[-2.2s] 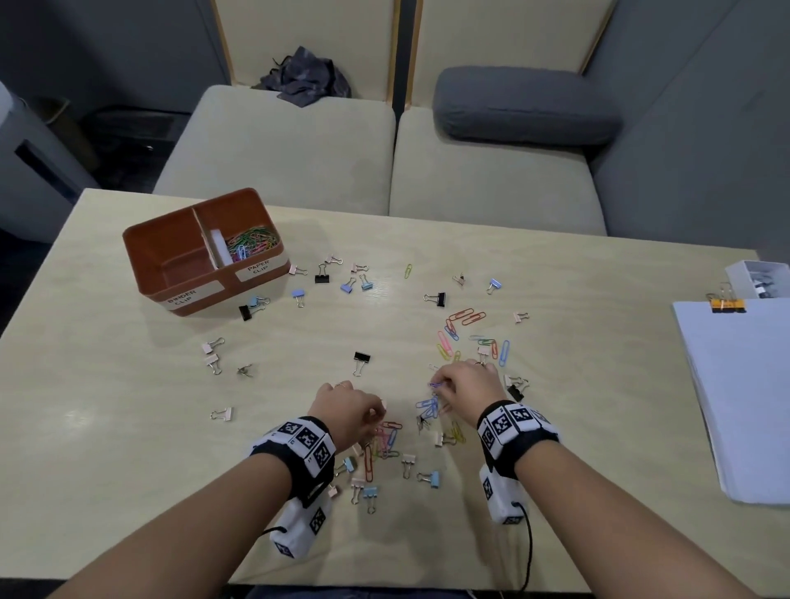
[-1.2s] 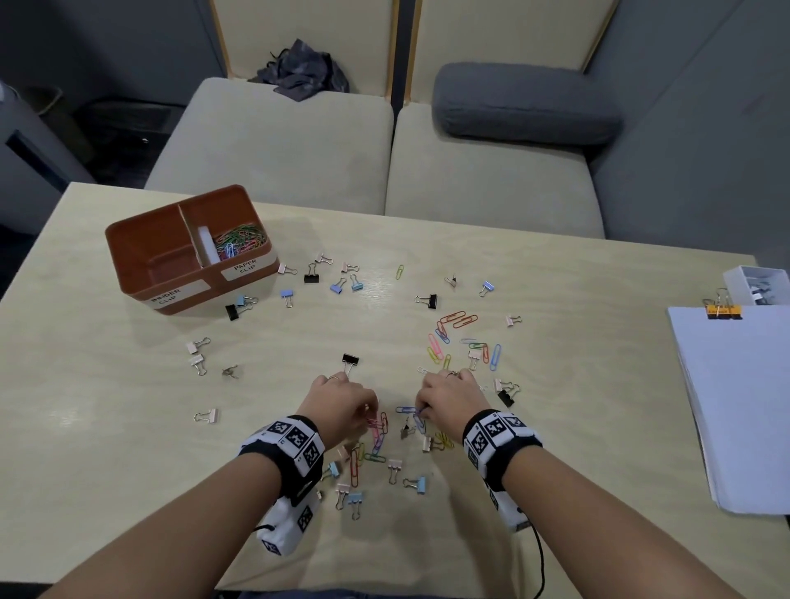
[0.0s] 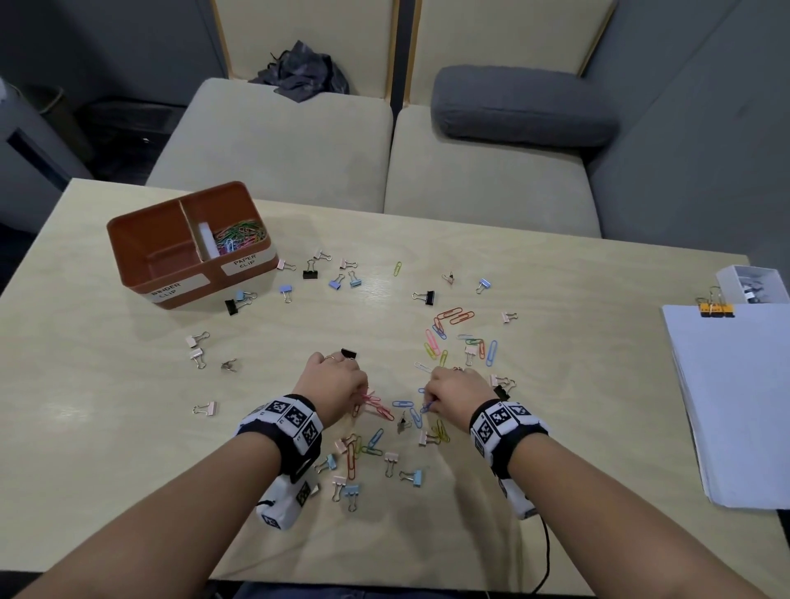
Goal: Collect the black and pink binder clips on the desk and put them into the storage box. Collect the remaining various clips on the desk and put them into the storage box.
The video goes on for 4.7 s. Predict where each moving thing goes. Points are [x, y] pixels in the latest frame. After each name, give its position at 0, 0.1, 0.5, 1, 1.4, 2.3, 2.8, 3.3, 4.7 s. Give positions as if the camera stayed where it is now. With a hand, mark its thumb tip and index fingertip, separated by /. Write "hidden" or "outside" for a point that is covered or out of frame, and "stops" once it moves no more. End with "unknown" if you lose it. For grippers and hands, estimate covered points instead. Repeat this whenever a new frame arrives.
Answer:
bunch of pink paper clips: [372, 404] [369, 399] [370, 404] [370, 407] [370, 401] [385, 395] [383, 395] [382, 395] hidden
bunch of blue paper clips: [418, 409] [419, 407] [420, 410] [406, 404] [402, 405] [410, 404] [408, 407] [411, 400] [224, 220]
left hand: [367, 387]/[364, 387] [366, 386]/[359, 387] [361, 400]/[353, 401] [358, 403]/[354, 390] [358, 401]/[354, 403] [378, 386]/[374, 388] [375, 388]/[367, 386] [371, 387]/[368, 388] [191, 210]/[206, 201]
right hand: [425, 402]/[429, 401] [424, 403]/[430, 403] [426, 401]/[427, 403] [415, 397]/[412, 395] [408, 400]/[408, 400] [418, 396]/[417, 399] [418, 399]/[413, 396] [419, 394]/[413, 396] [225, 216]/[228, 207]

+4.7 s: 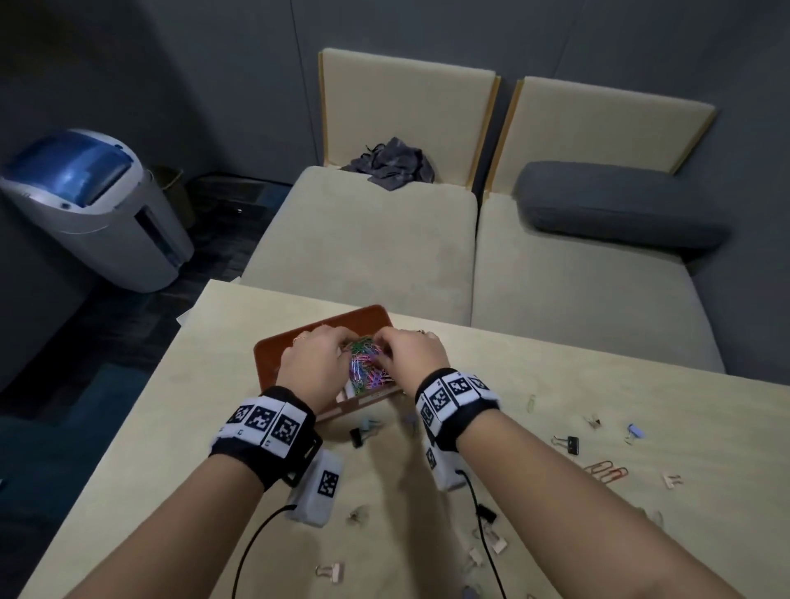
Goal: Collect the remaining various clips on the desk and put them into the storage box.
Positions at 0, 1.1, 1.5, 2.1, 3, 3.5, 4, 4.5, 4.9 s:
yellow paper clip: [531, 401] [531, 401] [540, 407] hidden hidden hidden hidden [583, 517] [583, 517]
bunch of red paper clips: [606, 471] [604, 470] [593, 473] [591, 471] [615, 502] [616, 511] [666, 518] [646, 511] [655, 514]
left hand: [345, 347]/[357, 334] [538, 402]/[523, 384] [530, 398]/[531, 403] [588, 481]/[585, 473] [592, 480]/[592, 476] [597, 480]/[590, 476] [587, 496]/[593, 488] [587, 505]/[581, 495] [585, 502]/[579, 491]
right hand: [374, 351]/[374, 338] [618, 473]/[605, 454] [608, 473]/[603, 467] [609, 479]/[603, 476] [640, 501]/[626, 497] [635, 505]/[633, 506] [680, 535]/[674, 519] [662, 520]/[657, 522] [671, 542]/[666, 534]

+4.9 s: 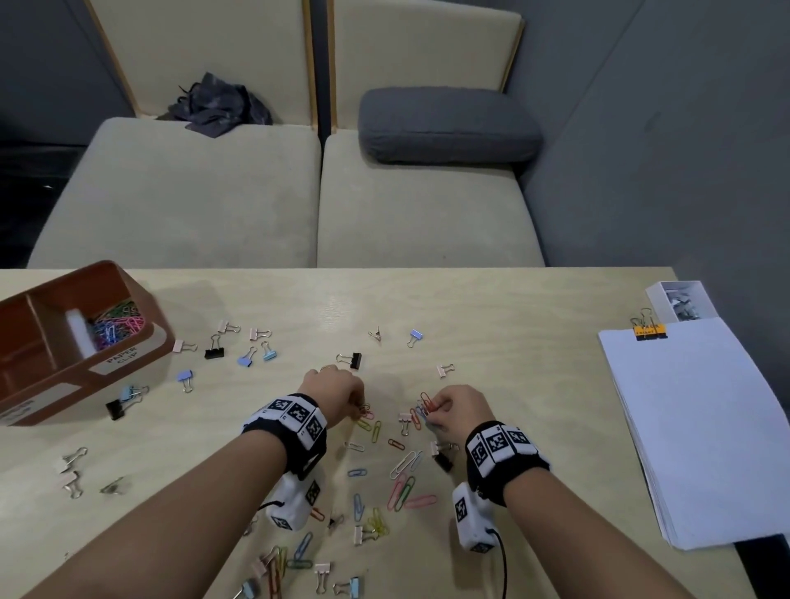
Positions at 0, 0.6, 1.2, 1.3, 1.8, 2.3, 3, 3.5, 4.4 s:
yellow paper clip: [364, 422] [369, 421] [371, 419] [371, 421] [309, 414] hidden hidden hidden hidden
bunch of red paper clips: [427, 403] [417, 409] [417, 411] [419, 411] [389, 379] [174, 337] hidden hidden hidden
left hand: [363, 410]/[362, 401] [363, 413]/[368, 409] [363, 417]/[366, 410] [359, 414]/[366, 411] [302, 415]/[301, 416] [55, 325]/[55, 316] [65, 341]/[72, 317] [289, 445]/[292, 423] [369, 467]/[364, 455]
right hand: [432, 422]/[428, 417] [420, 420]/[425, 422] [422, 418]/[422, 419] [422, 419]/[424, 424] [392, 389]/[391, 387] [180, 347]/[188, 347] [135, 320]/[141, 317] [417, 431]/[419, 418] [417, 426]/[419, 430]

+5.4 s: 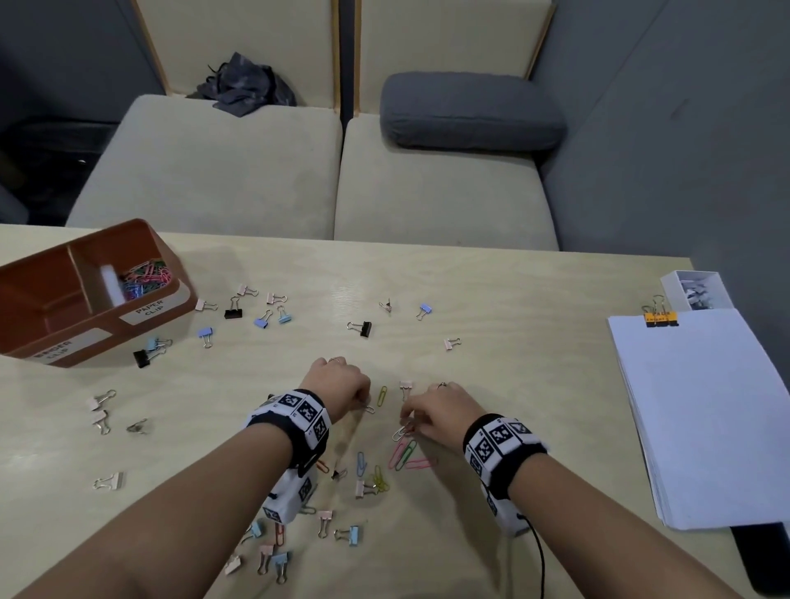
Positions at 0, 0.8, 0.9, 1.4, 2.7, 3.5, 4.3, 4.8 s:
white and pink paper clips: [404, 429] [413, 405] [420, 400] [412, 426] [412, 427] [418, 464] stops
left hand: [365, 398]/[364, 397] [365, 399]/[364, 397] [364, 395]/[364, 395] [386, 391]/[382, 381] [372, 400]/[370, 397] [405, 442]/[394, 441] [392, 445]/[384, 441] [384, 442]/[378, 441]
right hand: [410, 418]/[402, 411] [415, 402]/[413, 401] [425, 399]/[421, 400] [412, 422]/[414, 414] [411, 423]/[418, 423] [419, 459]/[421, 453] [412, 460]/[428, 461] [421, 460]/[428, 460]

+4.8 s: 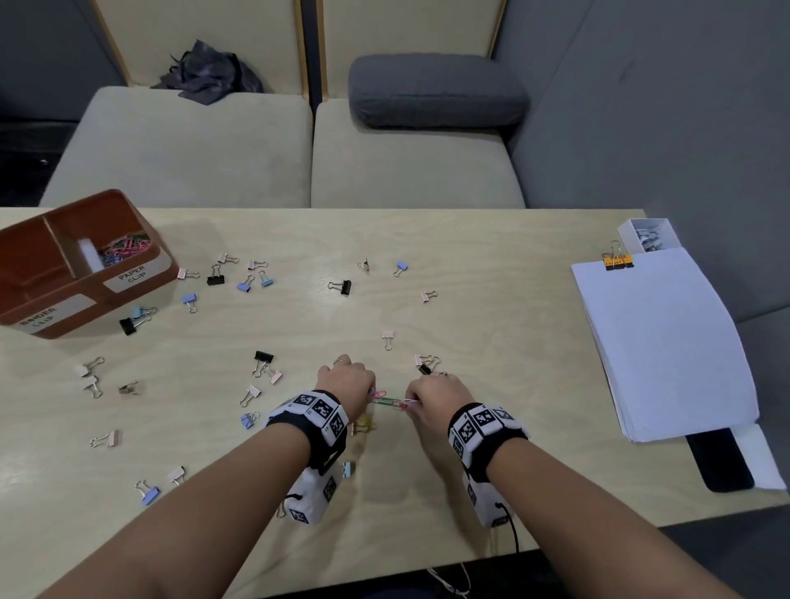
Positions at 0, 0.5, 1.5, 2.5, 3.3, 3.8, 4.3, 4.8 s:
green and pink paper clips: [384, 399] [268, 330] [105, 230] hidden hidden hidden hidden hidden
white and pink paper clips: [406, 403] [336, 342] [117, 212] hidden hidden hidden hidden hidden
bunch of yellow paper clips: [363, 424] [363, 424] [363, 424] [365, 416] [348, 397] [350, 398] [344, 403] [350, 399]
left hand: [371, 386]/[365, 388] [253, 324]/[250, 328] [84, 232]/[102, 225] [317, 410]/[318, 398] [307, 424]/[297, 414] [306, 424]/[302, 424] [308, 416]/[301, 416] [275, 395]/[278, 395]
right hand: [406, 398]/[412, 400] [332, 342]/[342, 343] [112, 211]/[116, 216] [365, 425]/[369, 413] [354, 399]/[346, 393] [349, 404]/[348, 397] [350, 402]/[345, 407] [352, 400]/[350, 401]

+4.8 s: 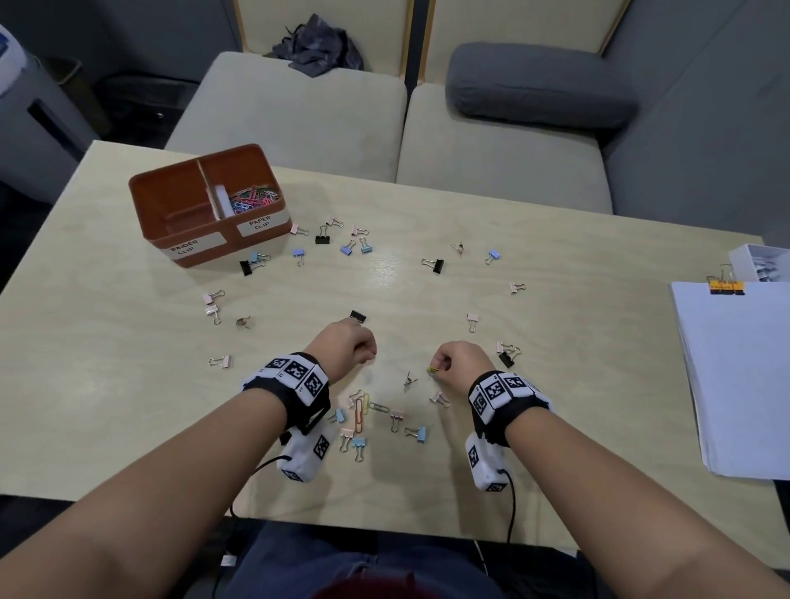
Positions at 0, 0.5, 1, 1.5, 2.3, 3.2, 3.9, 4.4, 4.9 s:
bunch of yellow paper clips: [432, 371] [384, 397] [366, 408] [371, 409] [359, 398] [354, 402] [256, 229] [220, 133] hidden
large red paper clip: [359, 416] [359, 416] [359, 416] [358, 414] [326, 367] [302, 356] hidden hidden hidden
left hand: [370, 351]/[371, 353] [347, 415]/[351, 402] [349, 400]/[354, 398] [352, 404]/[359, 396] [319, 367]/[314, 365] [293, 355]/[288, 352] [199, 218]/[184, 217] [228, 165]/[221, 172] [207, 203]/[207, 207]
right hand: [435, 371]/[433, 372] [389, 403]/[388, 392] [381, 399]/[380, 400] [386, 402]/[382, 400] [370, 396]/[370, 384] [371, 399]/[374, 398] [295, 243]/[302, 245] [252, 166]/[255, 163] [254, 231]/[260, 236]

